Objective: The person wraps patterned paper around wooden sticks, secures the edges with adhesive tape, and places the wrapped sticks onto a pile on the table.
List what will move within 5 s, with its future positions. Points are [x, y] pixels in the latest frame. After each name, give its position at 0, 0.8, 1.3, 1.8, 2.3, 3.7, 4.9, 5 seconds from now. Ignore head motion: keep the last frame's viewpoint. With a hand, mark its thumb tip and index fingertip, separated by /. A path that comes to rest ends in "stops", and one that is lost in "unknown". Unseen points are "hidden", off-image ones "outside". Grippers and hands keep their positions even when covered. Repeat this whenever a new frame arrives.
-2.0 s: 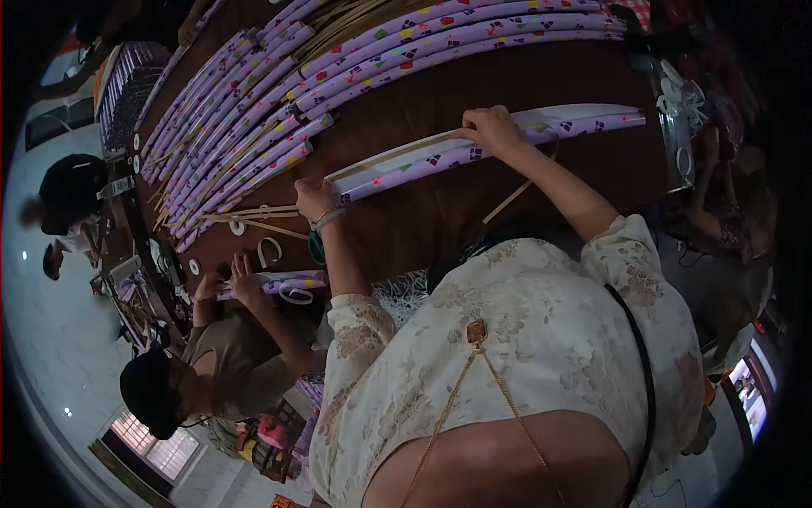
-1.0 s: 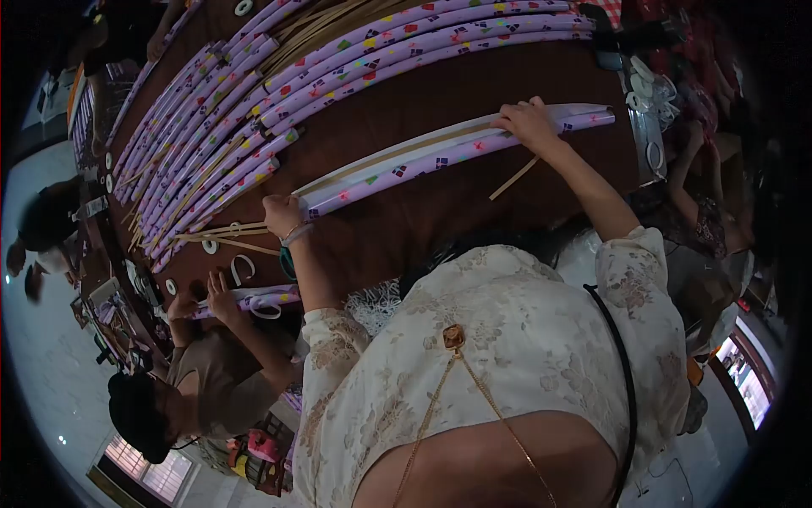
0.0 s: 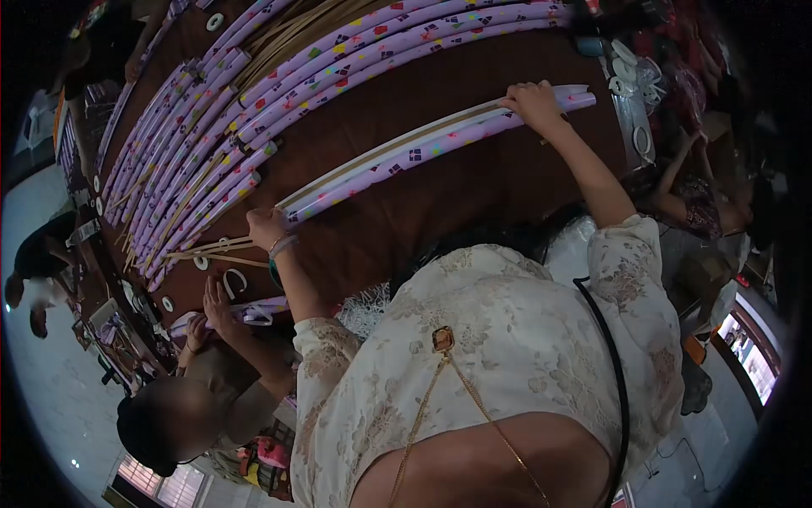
purple patterned paper roll: [421, 151] [427, 148] [431, 147] [439, 147] [444, 148] [421, 152] [407, 162] [413, 160]
long thin wooden strip: [414, 136] [420, 133] [426, 131] [433, 127] [438, 128] [413, 138] [398, 150] [404, 147]
left hand: [277, 206]/[260, 211] [276, 209]/[262, 213] [274, 209]/[261, 215] [272, 210]/[258, 216] [272, 211]/[257, 216] [270, 217]/[250, 229] [257, 208]/[248, 204] [324, 192]/[314, 184]
right hand: [501, 103]/[513, 103] [519, 98]/[532, 96] [547, 93]/[556, 91] [568, 93]/[577, 89] [581, 87]/[591, 79] [580, 87]/[579, 84] [518, 137]/[508, 115] [517, 134]/[508, 114]

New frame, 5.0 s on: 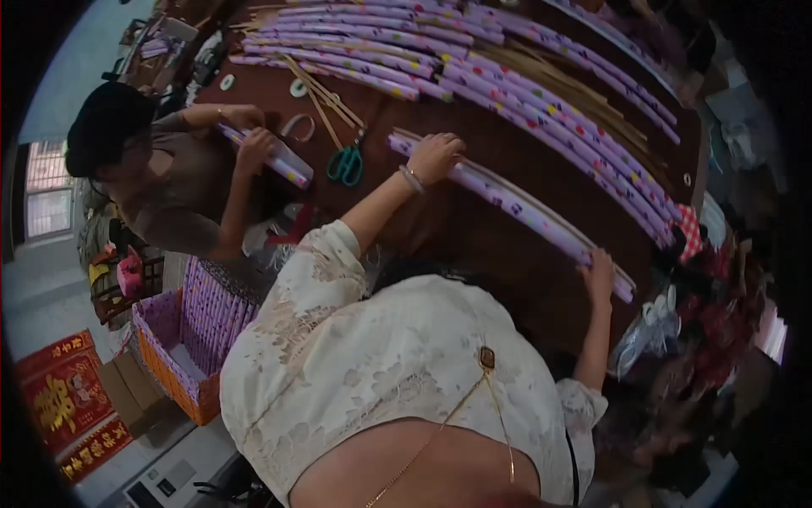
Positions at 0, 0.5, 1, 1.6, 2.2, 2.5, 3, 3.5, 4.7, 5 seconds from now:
purple patterned paper roll: [523, 212] [523, 210] [523, 217] [529, 222] [534, 225] [528, 222] [528, 214] [525, 215] [545, 212] [536, 206]
long thin wooden strip: [528, 199] [527, 198] [534, 209] [543, 218] [547, 221] [542, 216] hidden hidden hidden hidden
left hand: [460, 161]/[461, 149] [461, 187]/[469, 170] [458, 190]/[464, 175] [459, 193]/[469, 178] [461, 189]/[471, 180] [459, 186]/[470, 176] [467, 186]/[476, 165] [457, 178]/[469, 168] [463, 157]/[469, 155] [464, 156]/[469, 154]
right hand: [582, 269]/[591, 253] [579, 266]/[588, 252] [581, 265]/[591, 253] [583, 266]/[593, 255] [584, 266]/[595, 256] [583, 266]/[594, 257] [588, 259]/[600, 251] [583, 259]/[590, 247] [628, 287]/[644, 284] [605, 257]/[621, 244]

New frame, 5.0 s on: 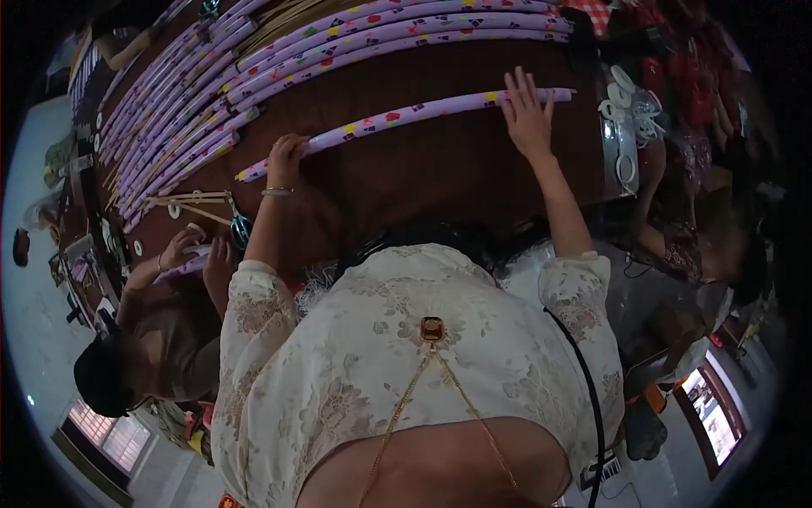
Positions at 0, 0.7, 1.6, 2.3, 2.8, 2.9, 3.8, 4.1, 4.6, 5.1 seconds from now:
purple patterned paper roll: [403, 116] [399, 114] [402, 115] [407, 111] [382, 50] [373, 19] [392, 20] stops
purple patterned paper roll: hidden hidden hidden hidden outside outside outside [179, 48] [194, 114] [357, 208]
left hand: [302, 144]/[304, 138] [337, 138]/[300, 122] [250, 176]/[251, 178] [251, 173]/[253, 176] [214, 129]/[218, 130] [215, 94]/[214, 96] [278, 166]/[274, 160] [248, 126]/[245, 121] [237, 78]/[249, 70] [370, 203]/[372, 190]

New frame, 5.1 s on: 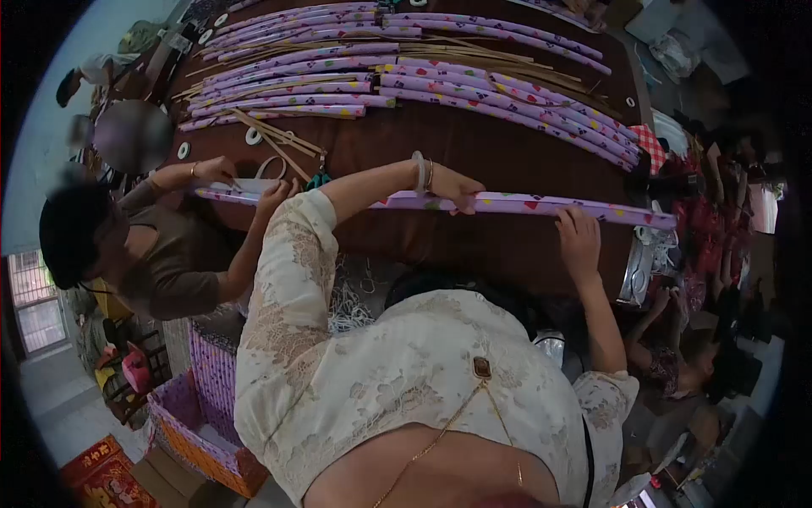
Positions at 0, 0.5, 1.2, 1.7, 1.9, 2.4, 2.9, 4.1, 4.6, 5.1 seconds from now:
purple patterned paper roll: [488, 202] [502, 178] [505, 180] [531, 192] [529, 192] [518, 190] [501, 186] [503, 195] stops
white tape roll: hidden hidden hidden hidden hidden [641, 234] [528, 192] [560, 168] stops
left hand: [473, 214]/[473, 208] [463, 169]/[468, 149] [444, 180]/[448, 170] [446, 189]/[451, 174] [446, 190]/[451, 177] [445, 187]/[454, 170] [450, 189]/[456, 168] [510, 105]/[516, 99] [509, 107]/[515, 101] [518, 140]/[518, 131]
right hand: [562, 225]/[565, 207] [535, 199]/[537, 182] [532, 201]/[533, 185] [538, 210]/[543, 199] [539, 212]/[544, 198] [636, 242]/[641, 236] [542, 188]/[535, 187] [589, 149]/[592, 128] [607, 165]/[618, 156] [557, 173]/[566, 160]

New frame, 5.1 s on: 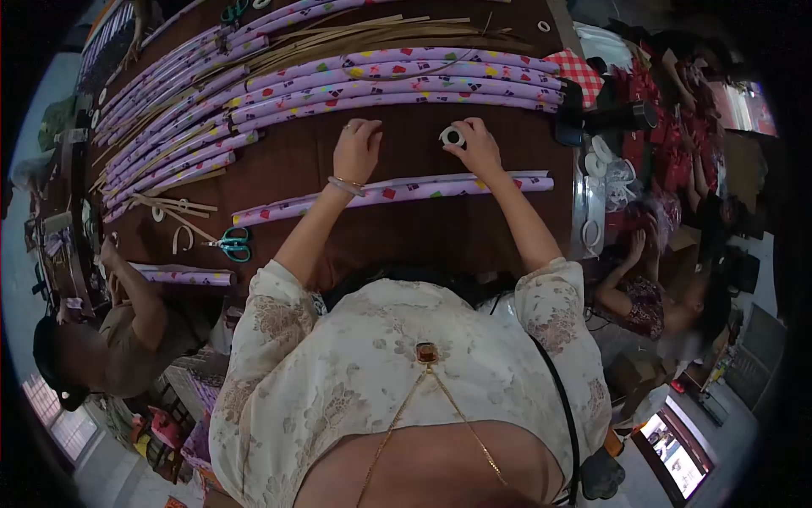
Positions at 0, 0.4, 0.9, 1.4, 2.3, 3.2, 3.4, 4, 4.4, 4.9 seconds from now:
purple patterned paper roll: [393, 192] [393, 192] [393, 192] [375, 180] [376, 201] [387, 199] [386, 198] [381, 198] stops
white tape roll: [453, 137] [420, 166] [380, 263] [308, 190] [307, 198] [333, 194] [331, 194] [329, 187] stops
left hand: [379, 133]/[377, 122] [397, 168]/[405, 171] [340, 273]/[340, 272] [250, 211]/[247, 210] [247, 208]/[247, 211] [249, 203]/[246, 206] [249, 202]/[245, 206] [250, 203]/[247, 206] [242, 200]/[237, 201] [321, 202]/[315, 192]
right hand: [448, 146]/[457, 125] [418, 183]/[424, 155] [385, 273]/[385, 263] [301, 195]/[314, 194] [294, 203]/[318, 200] [323, 202]/[336, 189] [324, 200]/[334, 189] [323, 186]/[336, 185] [328, 166]/[339, 181] [334, 174]/[341, 184]

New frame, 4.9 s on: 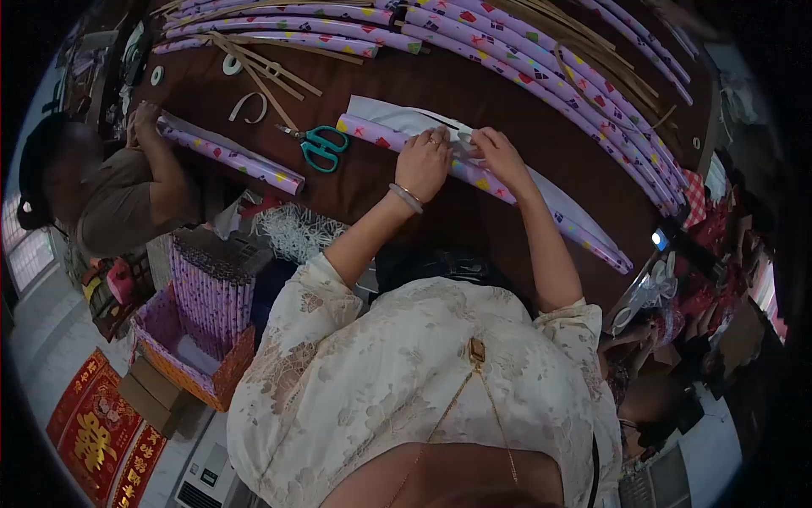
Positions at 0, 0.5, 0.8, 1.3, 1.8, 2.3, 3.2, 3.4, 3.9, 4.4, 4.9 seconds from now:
purple patterned paper roll: [492, 180] [493, 178] [498, 181] [507, 178] [505, 174] [498, 172] [526, 186] stops
white tape roll: [466, 137] [489, 136] [604, 183] [643, 310] [639, 302] [640, 295] [638, 294] [643, 306] [665, 322] [685, 321] [666, 358]
left hand: [450, 150]/[446, 136] [449, 151]/[445, 132] [451, 152]/[450, 129] [437, 140]/[440, 126] [434, 131]/[434, 120] [433, 129]/[432, 121] [602, 216]/[614, 211] [636, 272]/[647, 270] [662, 323]/[664, 314] [679, 324]/[682, 325] [661, 366]/[668, 351]
right hand: [477, 132]/[472, 144] [507, 131]/[494, 142] [616, 196]/[600, 179] [641, 303]/[643, 309] [636, 296]/[635, 297] [639, 297]/[636, 297] [632, 297]/[639, 298] [639, 313]/[646, 315] [648, 362]/[655, 365] [653, 386]/[663, 371] [645, 385]/[661, 377]

